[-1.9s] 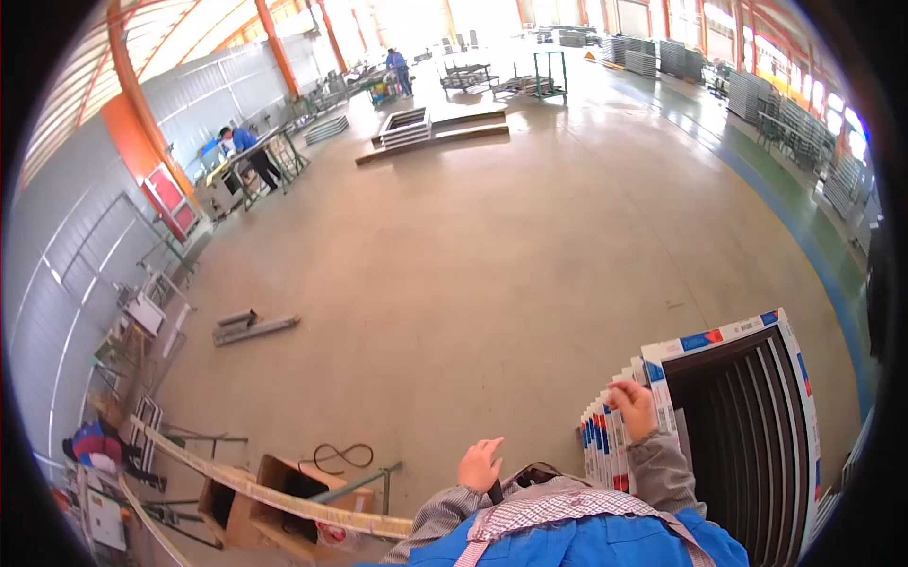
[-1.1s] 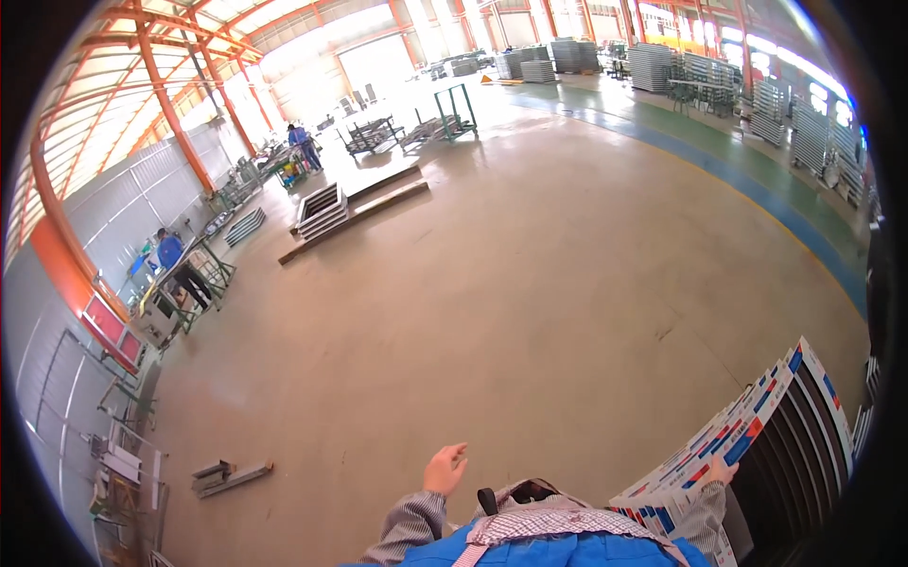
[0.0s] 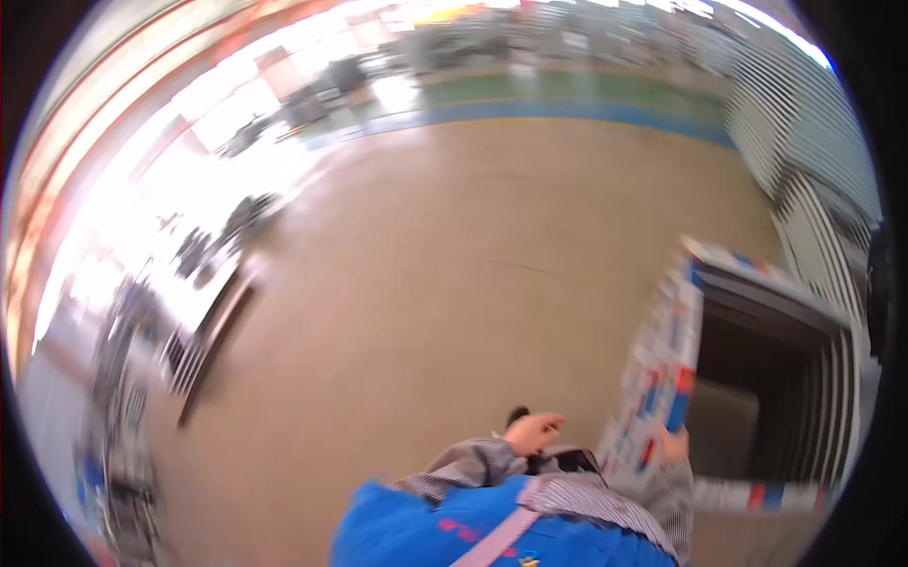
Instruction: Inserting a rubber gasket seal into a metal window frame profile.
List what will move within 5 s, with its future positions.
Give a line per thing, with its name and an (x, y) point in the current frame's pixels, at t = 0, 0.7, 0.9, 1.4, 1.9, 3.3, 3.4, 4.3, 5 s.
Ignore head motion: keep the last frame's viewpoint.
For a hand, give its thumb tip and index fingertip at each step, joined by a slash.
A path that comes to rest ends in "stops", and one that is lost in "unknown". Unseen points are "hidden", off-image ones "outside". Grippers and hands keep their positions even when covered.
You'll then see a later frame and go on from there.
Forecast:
metal window frame with printed tape: (766, 386) (766, 386) (779, 373) (782, 387) (764, 428) (645, 480) (644, 480) (642, 482) (646, 475)
metal window frame with printed tape: hidden hidden (772, 374) (776, 386) (758, 428) (635, 479) (634, 479) (631, 481) (635, 475)
left hand: (554, 434)/(560, 421) (666, 317)/(663, 324) (675, 299)/(670, 313) (678, 297)/(672, 314) (652, 364)/(651, 380) (512, 382)/(516, 393) (510, 385)/(515, 395) (508, 418)/(513, 428) (508, 420)/(513, 429)
right hand: (657, 425)/(661, 414) (661, 432)/(696, 433) (668, 496)/(667, 521) (662, 493)/(652, 493) (649, 566)/(638, 559) outside outside/(490, 566) outside/(488, 560) outside/(494, 559)

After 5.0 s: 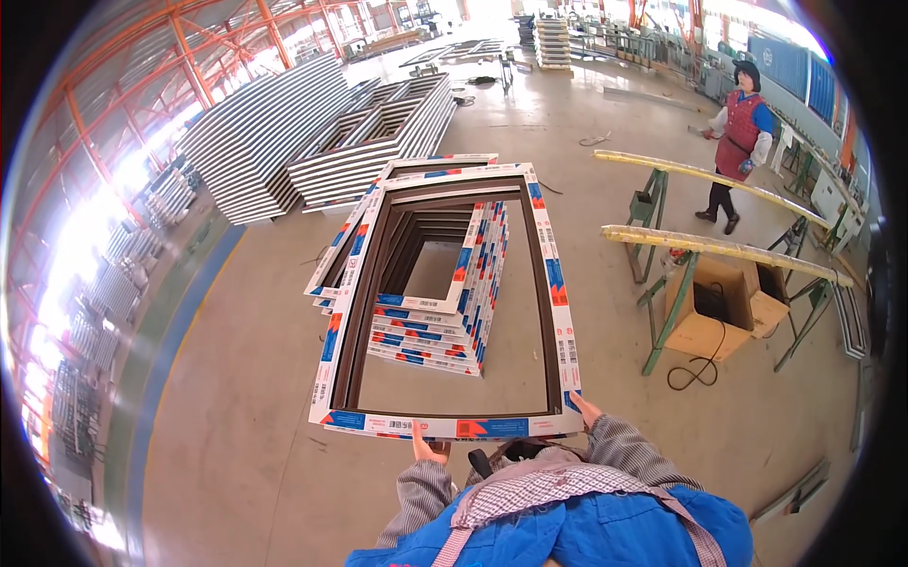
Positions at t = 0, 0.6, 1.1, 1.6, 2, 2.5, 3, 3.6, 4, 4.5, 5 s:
metal window frame with printed tape: (451, 295) (451, 296) (449, 298) (449, 298) (448, 296) (450, 296) (485, 296) (607, 248) (653, 208) (665, 168) (748, 143)
metal window frame with printed tape: (451, 303) (451, 304) (449, 306) (450, 306) (448, 304) (451, 304) (481, 306) (578, 261) (630, 222) (640, 183) (704, 147)
left hand: (412, 423)/(424, 424) (415, 422)/(426, 424) (416, 424)/(427, 425) (392, 448)/(416, 444) (376, 421)/(393, 405) (369, 403)/(386, 392) (401, 353)/(422, 347) (519, 275)/(537, 266) (594, 240)/(602, 233) (648, 211)/(639, 204) (745, 159)/(724, 150)
right hand: (573, 392)/(563, 406) (575, 391)/(563, 402) (575, 392)/(563, 404) (578, 393)/(566, 402) (583, 394)/(574, 400) (575, 393)/(575, 396) (598, 370)/(597, 386) (691, 303)/(677, 326) (718, 271)/(706, 289) (713, 260)/(702, 278) (771, 217)/(760, 194)

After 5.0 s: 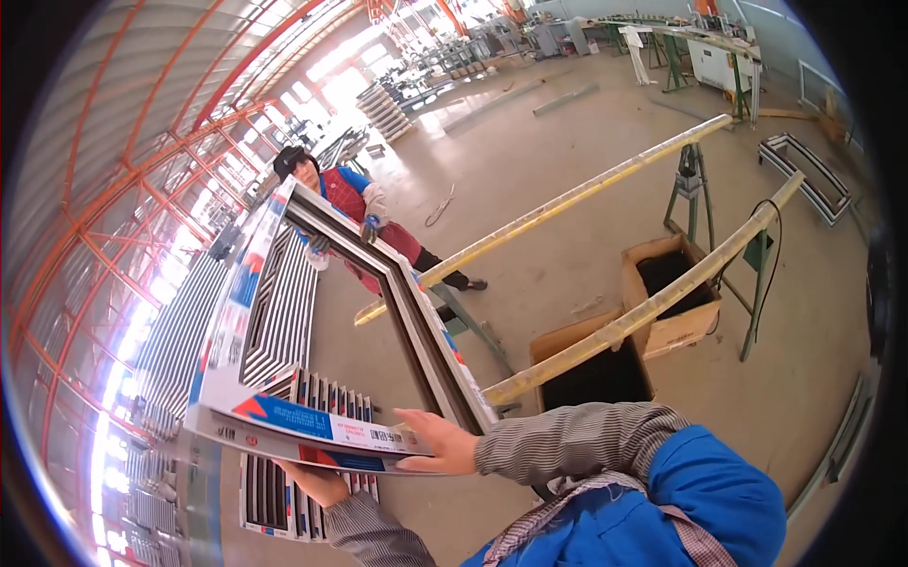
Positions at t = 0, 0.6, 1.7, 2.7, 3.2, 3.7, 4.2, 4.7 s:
metal window frame with printed tape: (348, 326) (528, 258) (524, 301) stops
metal window frame with printed tape: (340, 344) (493, 283) (599, 252) (716, 187) (725, 198) (723, 185) stops
left hand: (272, 458)/(276, 431) (553, 347)/(530, 335) (684, 331)/(661, 317) (797, 217)/(782, 205) (803, 234)/(795, 212) (762, 427)/(752, 419) (675, 507)/(663, 505) (589, 513)/(572, 503)
right hand: (405, 465)/(399, 410) (641, 304)/(606, 298) (754, 444)/(743, 439) (836, 457)/(827, 459) (822, 462)/(811, 467) (835, 410)/(830, 417) (783, 412)/(776, 418) (706, 403)/(702, 404)

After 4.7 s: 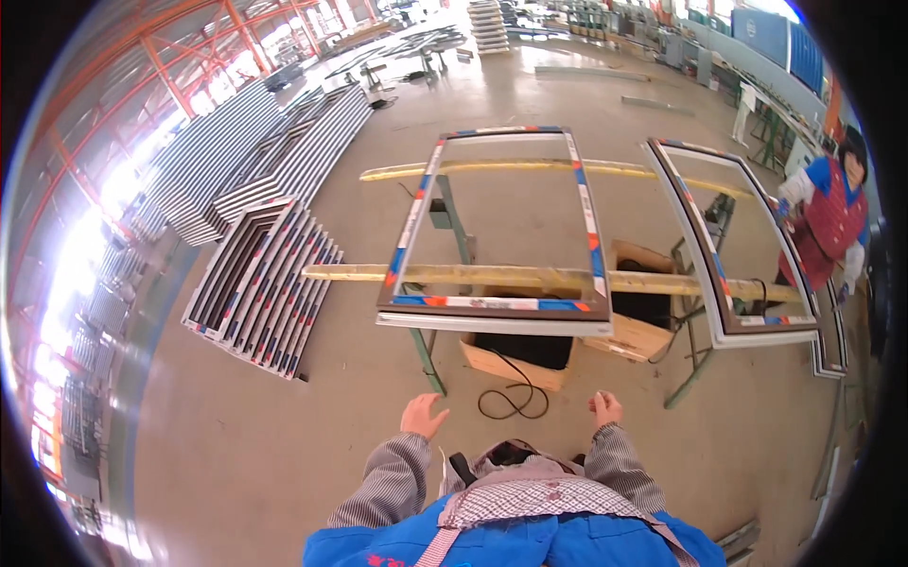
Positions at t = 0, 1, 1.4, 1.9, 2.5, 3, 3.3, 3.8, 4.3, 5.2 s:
metal window frame with printed tape: (499, 220) (489, 225) (455, 234) (436, 234) (438, 246) stops
black rubber gasket strip: (514, 400) (514, 400) (514, 400) (514, 400) (514, 400) (514, 400) (507, 394) (451, 297) (434, 206) (291, 235)
left hand: (446, 413)/(437, 396) (408, 319)/(400, 305) (357, 330)/(352, 316) (351, 319)/(343, 306) (391, 303)/(394, 298) (389, 288)/(391, 292) (386, 288)/(388, 293) (444, 254)/(444, 260) (431, 165)/(443, 167) (157, 225)/(159, 228)
right hand: (597, 393)/(594, 394) (528, 304)/(536, 313) (475, 329)/(481, 334) (457, 297)/(464, 303) (487, 425)/(495, 428) (497, 386)/(516, 389) (480, 370)/(491, 366) (455, 316)/(467, 308) (442, 380)/(445, 379) (571, 249)/(579, 235)

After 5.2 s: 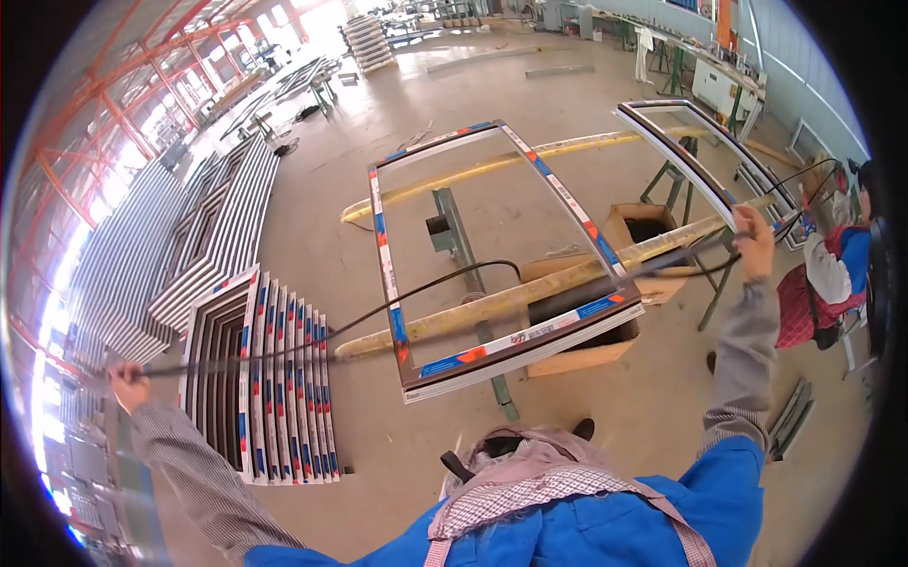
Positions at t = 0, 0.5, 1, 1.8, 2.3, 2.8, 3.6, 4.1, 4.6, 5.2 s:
black rubber gasket strip: (390, 305) (427, 439) (467, 391) (504, 399) (508, 402) (495, 388) (482, 386) (497, 385) (505, 385) (483, 454)
left hand: (118, 358)/(124, 362) (269, 417)/(276, 415) (375, 414)/(376, 402) (458, 423)/(465, 412) (471, 425)/(475, 411) (431, 415)/(433, 406) (432, 414)/(433, 403) (436, 415)/(438, 402) (442, 417)/(443, 407) (446, 435)/(445, 429)
right hand: (735, 225)/(734, 212) (532, 368)/(530, 357) (543, 392)/(547, 387) (533, 385)/(530, 378) (572, 362)/(563, 367) (591, 342)/(587, 351) (577, 340)/(568, 343) (579, 340)/(568, 346) (575, 347)/(565, 356) (472, 319)/(477, 307)

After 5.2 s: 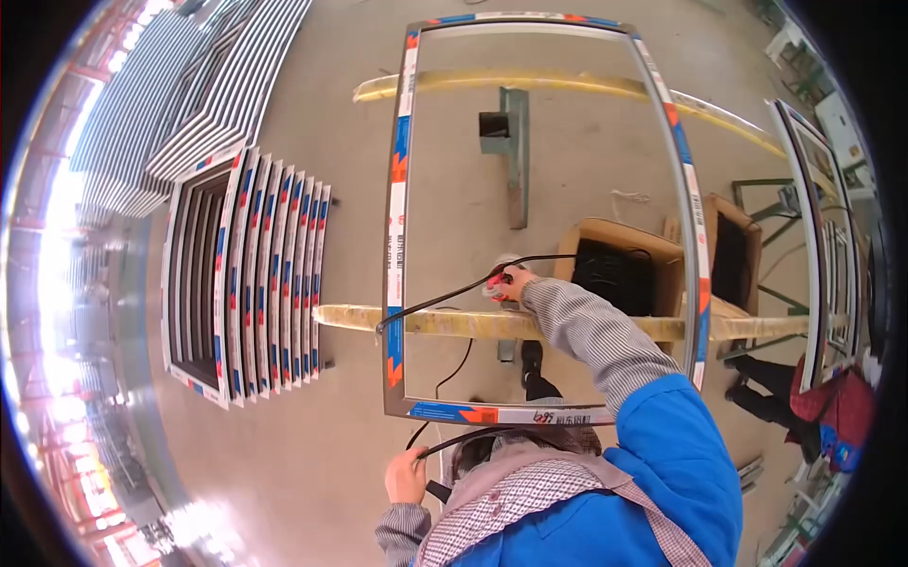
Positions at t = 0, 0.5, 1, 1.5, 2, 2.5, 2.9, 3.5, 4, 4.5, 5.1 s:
black rubber gasket strip: (461, 437) (459, 440) (477, 426) (503, 453) (530, 436) (439, 413) (403, 401) (390, 379) (399, 372) (403, 383) (504, 275)
red-handled scissors: (498, 286) (528, 316) (577, 366) (552, 517) (586, 458) (457, 447) (395, 426) (386, 411) (399, 411) (370, 422) (366, 300)
red-handled gasket roller tool: hidden hidden (555, 310) (547, 465) (620, 434) (569, 415) (499, 416) (427, 413) (430, 405) (696, 414) (614, 426)
left hand: (424, 461)/(425, 453) (424, 463)/(424, 453) (455, 439)/(451, 418) (531, 455)/(544, 445) (565, 410)/(569, 420) (407, 424)/(411, 412) (352, 398)/(354, 389) (359, 379)/(358, 373) (371, 376)/(373, 373) (347, 385)/(347, 378) (430, 293)/(431, 286)
right hand: (497, 292)/(508, 272) (504, 290)/(497, 274) (608, 356)/(602, 326) (571, 489)/(569, 472) (641, 451)/(631, 428) (619, 413)/(580, 413) (549, 419)/(517, 417) (457, 416)/(435, 409) (457, 410)/(437, 397) (715, 429)/(703, 407) (607, 460)/(617, 437)

